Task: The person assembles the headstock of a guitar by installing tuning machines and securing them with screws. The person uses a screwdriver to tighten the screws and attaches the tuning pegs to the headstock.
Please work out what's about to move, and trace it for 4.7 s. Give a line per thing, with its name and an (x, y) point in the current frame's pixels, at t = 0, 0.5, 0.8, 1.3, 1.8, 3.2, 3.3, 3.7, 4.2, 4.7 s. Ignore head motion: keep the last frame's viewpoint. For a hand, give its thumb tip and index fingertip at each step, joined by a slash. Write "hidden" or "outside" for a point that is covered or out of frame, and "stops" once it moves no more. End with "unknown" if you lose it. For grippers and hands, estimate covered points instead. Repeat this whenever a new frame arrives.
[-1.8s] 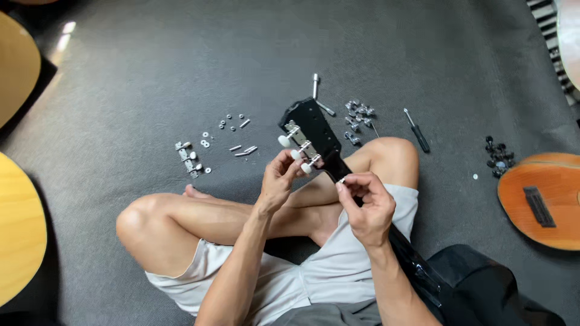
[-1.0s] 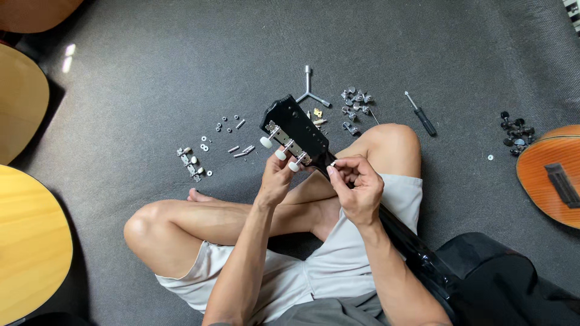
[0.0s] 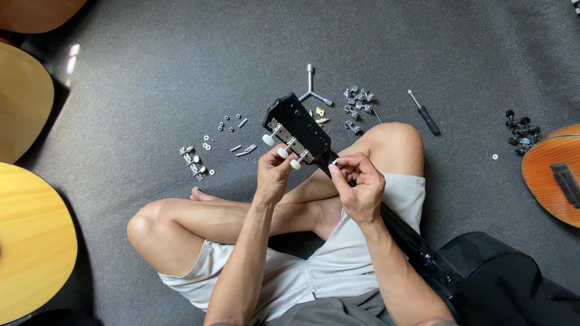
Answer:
black guitar: (424, 258) (424, 258) (423, 257) (423, 257) (424, 257) (412, 254) stops
small silver screw: (334, 162) (334, 163) (334, 163) (334, 163) (334, 163) (307, 160) (306, 159) stops
left hand: (299, 153)/(298, 151) (288, 154)/(290, 147) (294, 162)/(296, 149) (310, 165)/(301, 152) (301, 152)/(300, 146) (304, 167)/(296, 148) (304, 167)/(296, 147) (303, 167)/(297, 147) (303, 163)/(298, 148) (304, 160)/(297, 148)
right hand: (332, 165)/(338, 161) (333, 164)/(338, 161) (332, 165)/(337, 162) (332, 165)/(337, 162) (332, 165)/(337, 162) (309, 163)/(311, 160) (308, 162)/(309, 159) (307, 160)/(308, 157) stops

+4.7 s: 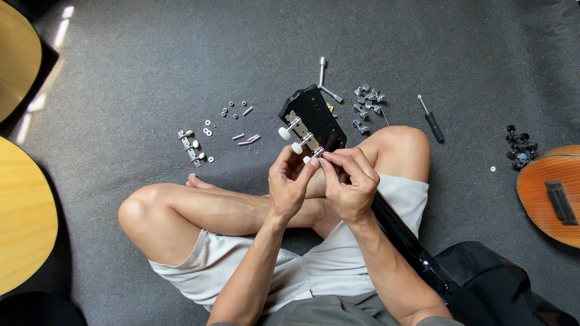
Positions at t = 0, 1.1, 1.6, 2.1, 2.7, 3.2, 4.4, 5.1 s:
black guitar: (420, 261) (391, 228) (415, 255) (412, 254) (412, 260) (412, 263) (391, 264) (391, 264)
black-handled screwdriver: (431, 120) hidden (433, 119) (386, 163) (365, 176) (362, 176) (349, 178) (348, 176)
right hand: (323, 155)/(324, 155) (404, 118)/(402, 119) (436, 131)/(442, 124) (406, 171)/(400, 158) (378, 186)/(374, 177) (374, 187)/(367, 177) (346, 187)/(346, 183) (343, 182)/(347, 176)

